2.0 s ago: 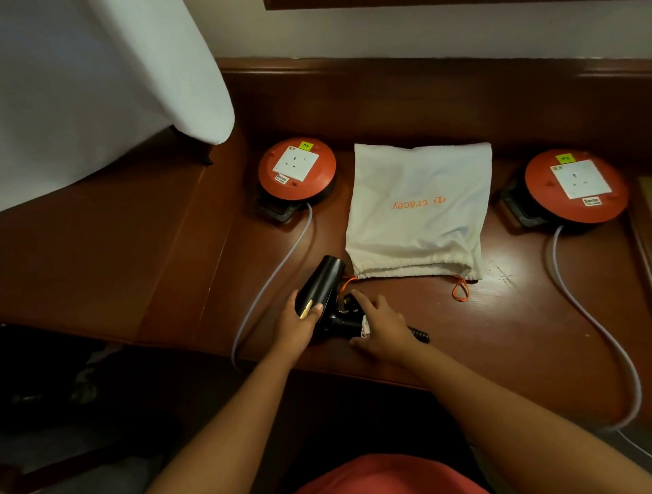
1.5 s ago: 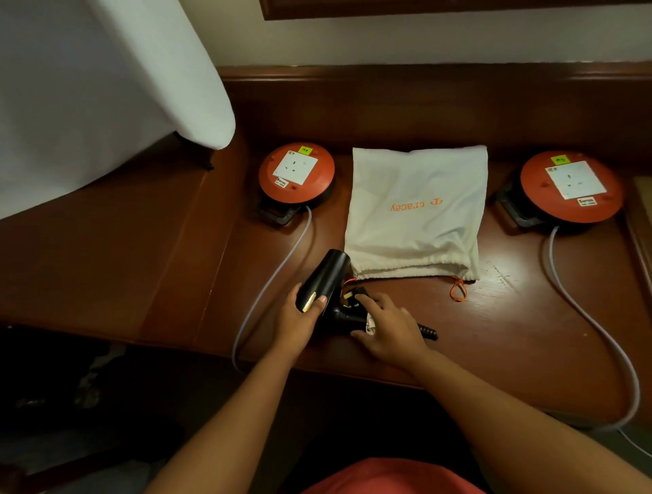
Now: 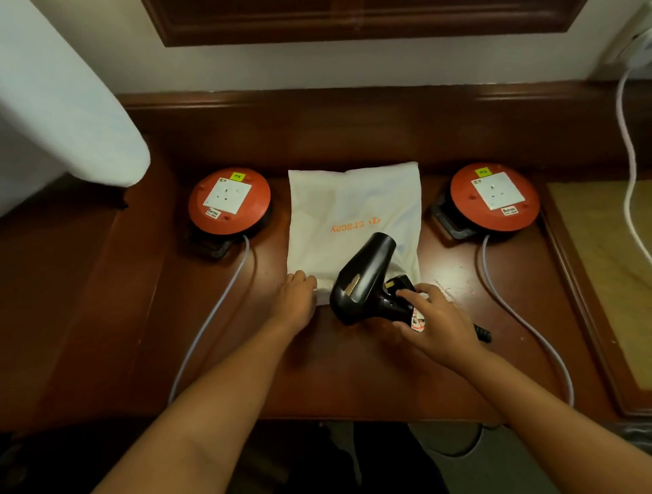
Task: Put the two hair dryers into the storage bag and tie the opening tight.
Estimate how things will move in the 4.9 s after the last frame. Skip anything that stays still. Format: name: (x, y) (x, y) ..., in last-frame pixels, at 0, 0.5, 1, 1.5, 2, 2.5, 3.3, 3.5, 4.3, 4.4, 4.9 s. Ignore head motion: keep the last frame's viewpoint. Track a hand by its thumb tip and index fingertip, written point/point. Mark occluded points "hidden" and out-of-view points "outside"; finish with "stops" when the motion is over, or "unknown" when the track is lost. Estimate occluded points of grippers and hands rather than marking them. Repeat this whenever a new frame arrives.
black hair dryer: (369, 289) (362, 292) (346, 318) (336, 288) (337, 290) (339, 286) (347, 285) (347, 287) (340, 288) (344, 285) (349, 272)
left hand: (310, 291)/(312, 284) (324, 264)/(320, 266) (322, 246)/(325, 250) (299, 272)/(300, 262) (294, 302)/(292, 280) (299, 314)/(298, 291) (332, 330)/(324, 305) (306, 307)/(285, 284) (300, 308)/(287, 284) (298, 306)/(293, 279) (296, 309)/(302, 288)
right hand: (395, 326)/(399, 294) (389, 330)/(392, 295) (383, 350)/(377, 313) (354, 304)/(359, 275) (333, 302)/(346, 280) (332, 300)/(351, 275) (358, 303)/(364, 301) (356, 302)/(364, 296) (335, 298)/(339, 301) (341, 295)/(341, 294) (348, 279)/(348, 263)

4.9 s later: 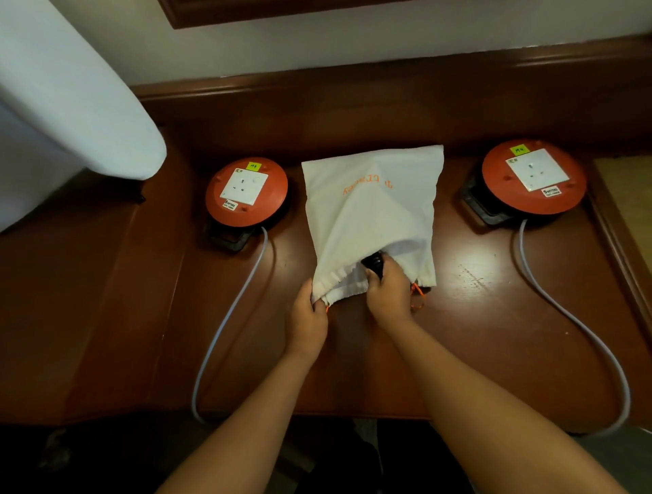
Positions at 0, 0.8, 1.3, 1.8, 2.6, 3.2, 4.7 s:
black hair dryer: (373, 263) (345, 265) (373, 258) (369, 253) (379, 248) (392, 262) hidden
white drawstring storage bag: (373, 217) (366, 211) (362, 214) (362, 212) (350, 216) (360, 214) (358, 219)
left hand: (317, 302)/(323, 280) (300, 292)/(299, 287) (296, 290)/(299, 292) (357, 316)/(353, 284) (363, 307)/(361, 291) (323, 271)/(327, 269) (297, 300)/(293, 293)
right hand: (372, 269)/(371, 253) (339, 283)/(344, 267) (373, 270)/(375, 256) (375, 259)/(364, 259) (396, 263)/(413, 244) (450, 261)/(444, 265) (417, 257)/(424, 247)

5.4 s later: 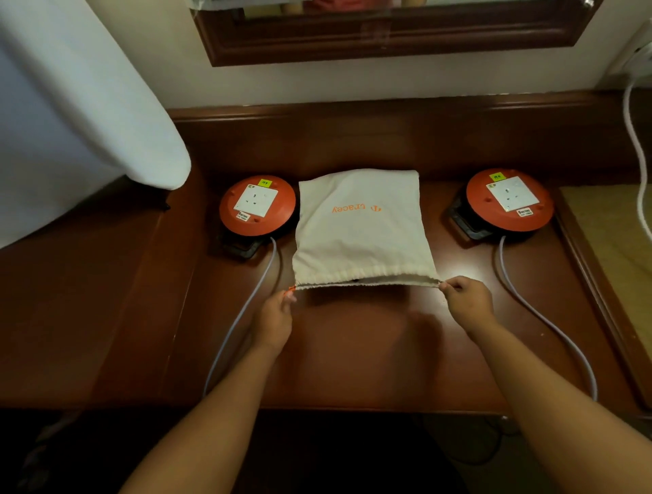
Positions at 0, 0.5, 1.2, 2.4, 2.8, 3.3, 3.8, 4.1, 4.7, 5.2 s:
white drawstring storage bag: (362, 229) (364, 233) (371, 241) (370, 240) (369, 240) (369, 239) (367, 248) (366, 248) (363, 249) (368, 264)
left hand: (286, 296)/(294, 304) (286, 301)/(288, 308) (285, 323)/(269, 306) (298, 319)/(295, 317) (337, 309)/(335, 311) (318, 299)/(320, 305) (283, 313)/(285, 317) (300, 320)/(287, 301) (326, 307)/(330, 312) (339, 323)/(334, 324)
right hand: (443, 283)/(441, 290) (463, 295)/(454, 298) (476, 300)/(477, 283) (464, 300)/(459, 297) (420, 288)/(422, 297) (432, 294)/(425, 298) (476, 291)/(470, 296) (447, 309)/(443, 299) (384, 303)/(383, 308) (417, 311)/(423, 320)

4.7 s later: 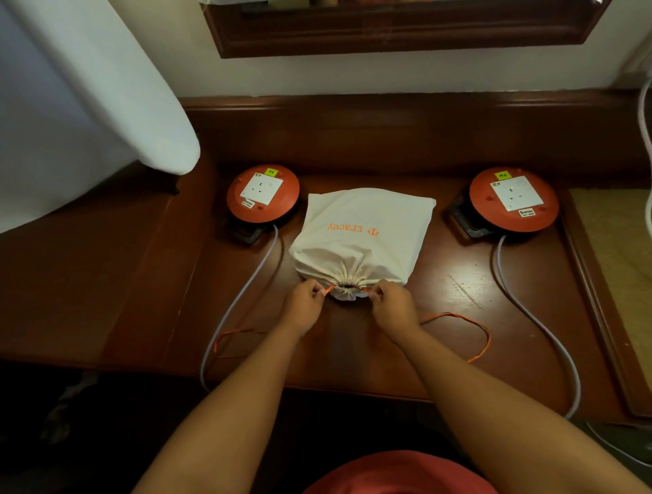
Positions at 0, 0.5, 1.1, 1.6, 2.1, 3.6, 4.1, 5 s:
white drawstring storage bag: (359, 240) (363, 255) (367, 270) stops
left hand: (319, 294)/(322, 299) (330, 309)/(325, 310) (328, 323)/(324, 321) (340, 329)/(362, 342) (331, 325)/(338, 323) (354, 194)/(358, 200) (320, 223)/(319, 217) (327, 266)/(323, 265)
right hand: (374, 294)/(373, 298) (405, 303)/(410, 312) (426, 321)/(428, 328) (404, 321)/(383, 338) (409, 319)/(408, 318) (383, 185)/(381, 191) (419, 214)/(424, 217) (394, 278)/(411, 254)

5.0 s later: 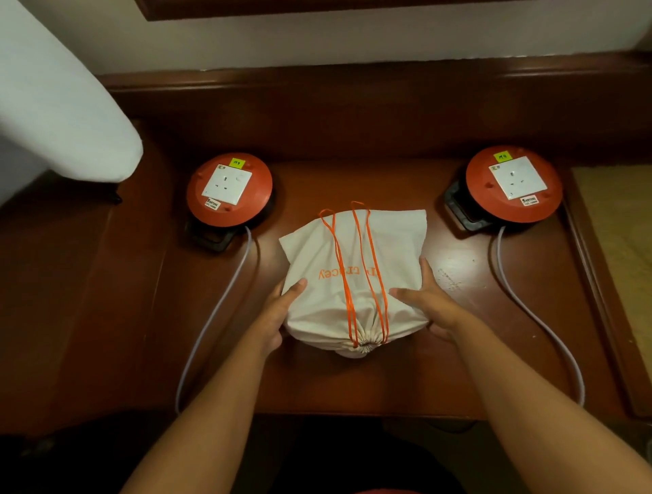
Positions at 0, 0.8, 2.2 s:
white drawstring storage bag: (356, 279) (354, 272) (359, 200)
left hand: (311, 280)/(305, 275) (309, 281)/(302, 273) (316, 191)/(298, 177)
right hand: (388, 290)/(405, 257) (390, 263)/(398, 249) (395, 188)/(422, 159)

